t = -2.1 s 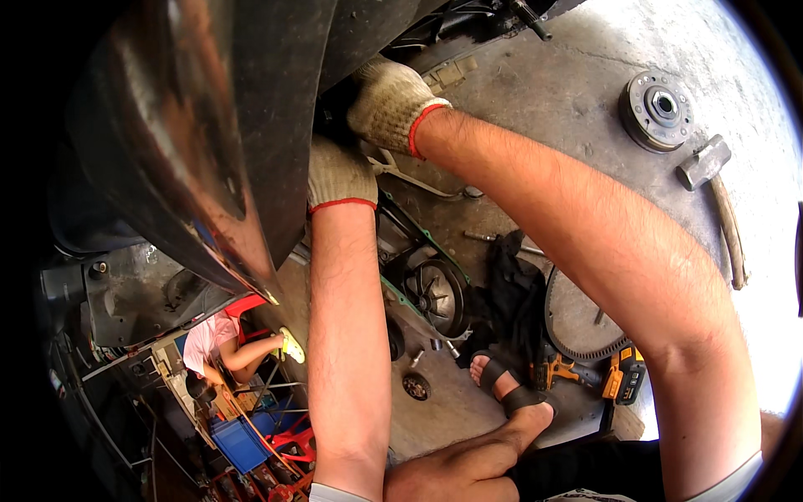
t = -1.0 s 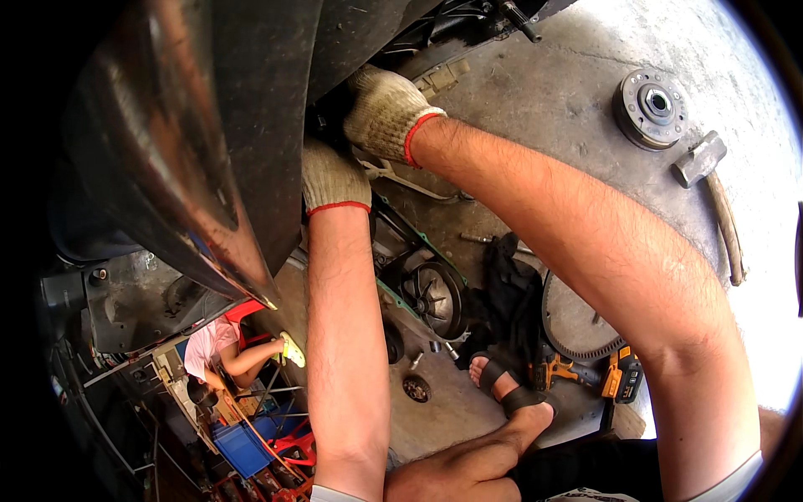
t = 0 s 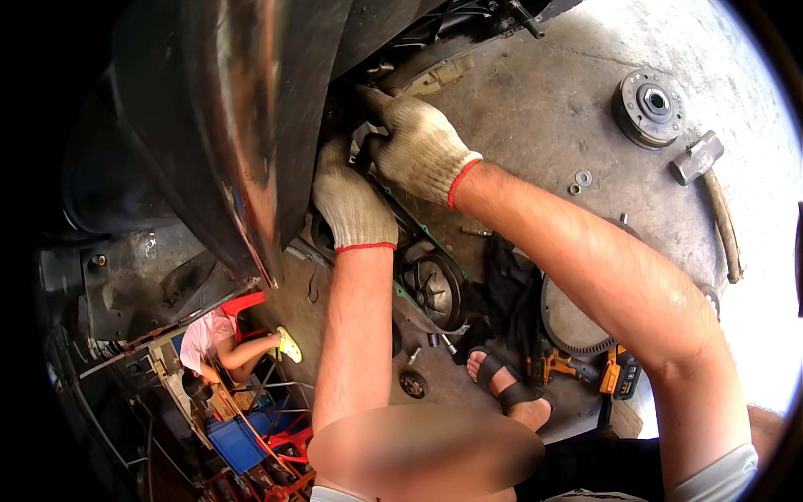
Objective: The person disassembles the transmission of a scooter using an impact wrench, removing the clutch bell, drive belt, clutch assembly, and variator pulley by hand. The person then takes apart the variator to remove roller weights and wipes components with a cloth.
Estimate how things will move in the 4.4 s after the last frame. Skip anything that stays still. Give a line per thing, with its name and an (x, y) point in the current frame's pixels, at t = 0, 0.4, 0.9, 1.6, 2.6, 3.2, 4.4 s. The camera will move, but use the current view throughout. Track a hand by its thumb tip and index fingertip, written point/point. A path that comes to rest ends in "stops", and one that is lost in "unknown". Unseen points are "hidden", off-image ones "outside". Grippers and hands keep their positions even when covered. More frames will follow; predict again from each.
star-shaped metal variator ramp plate: (360, 136) (406, 156) (438, 335) (435, 381) (391, 369) stops
black cloth: (511, 294) (511, 294) (511, 294) (511, 294) (545, 271) (517, 286) (500, 269)
left hand: (362, 143)/(365, 126) (414, 195)/(385, 151) (443, 336)/(428, 315) (454, 378)/(455, 371) (413, 361)/(409, 357) (381, 366)/(375, 354) (376, 394)/(377, 360)
right hand: (373, 133)/(357, 91) (466, 148)/(441, 108) (479, 306)/(469, 285) (493, 361)/(490, 344) (570, 322)/(566, 309) (547, 319)/(542, 294) (513, 288)/(514, 275)

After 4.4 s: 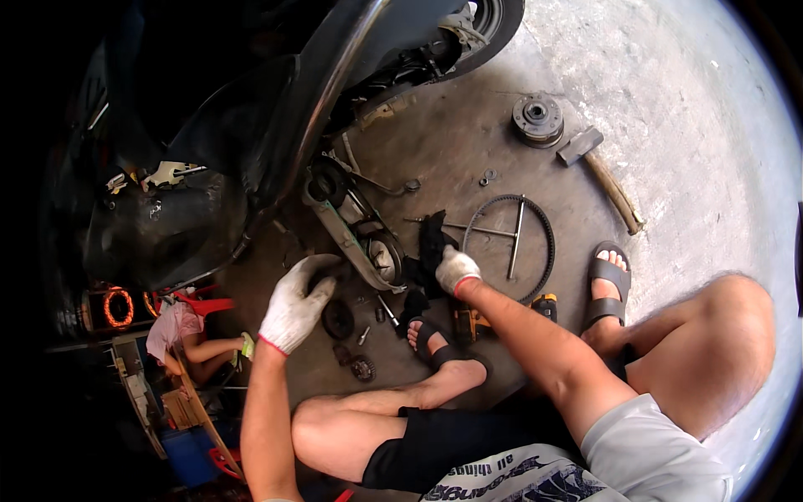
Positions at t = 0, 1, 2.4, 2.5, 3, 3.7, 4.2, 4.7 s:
black cloth: (433, 251) (411, 248) (439, 259) (440, 260) (432, 262) (435, 259) stops
left hand: (328, 283)/(332, 260) (387, 231)/(383, 230) (236, 152)/(235, 147) (241, 152)/(239, 147) (242, 148)/(248, 144) (244, 149)/(250, 146) (245, 149)/(254, 147) (250, 148)/(254, 144)
right hand: (442, 263)/(444, 256) (399, 235)/(396, 217) (474, 251)/(475, 243) (473, 252)/(474, 245) (447, 255)/(448, 248) (459, 258)/(461, 237) (458, 259)/(461, 240) (440, 229)/(442, 221)

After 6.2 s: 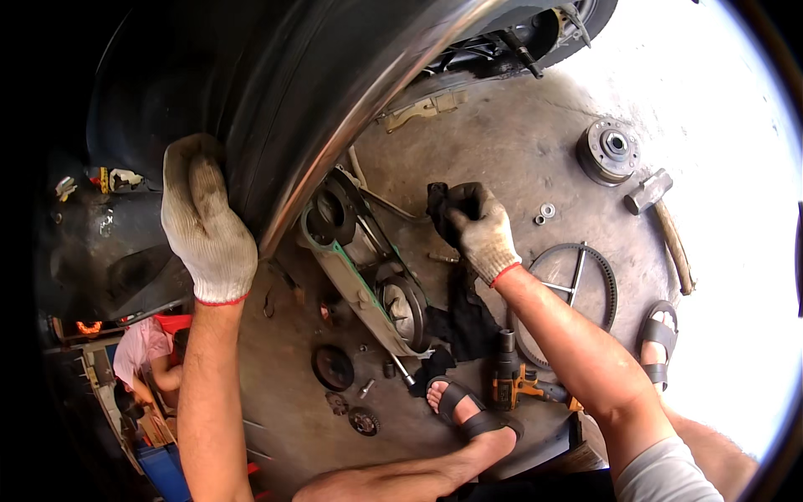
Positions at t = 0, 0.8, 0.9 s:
black cloth: (460, 270) (494, 279) (499, 280)
left hand: (197, 161)/(206, 140) (169, 185)/(168, 158) (169, 185)/(168, 158)
right hand: (447, 210)/(450, 198) (513, 232)/(516, 217) (520, 238)/(522, 223)

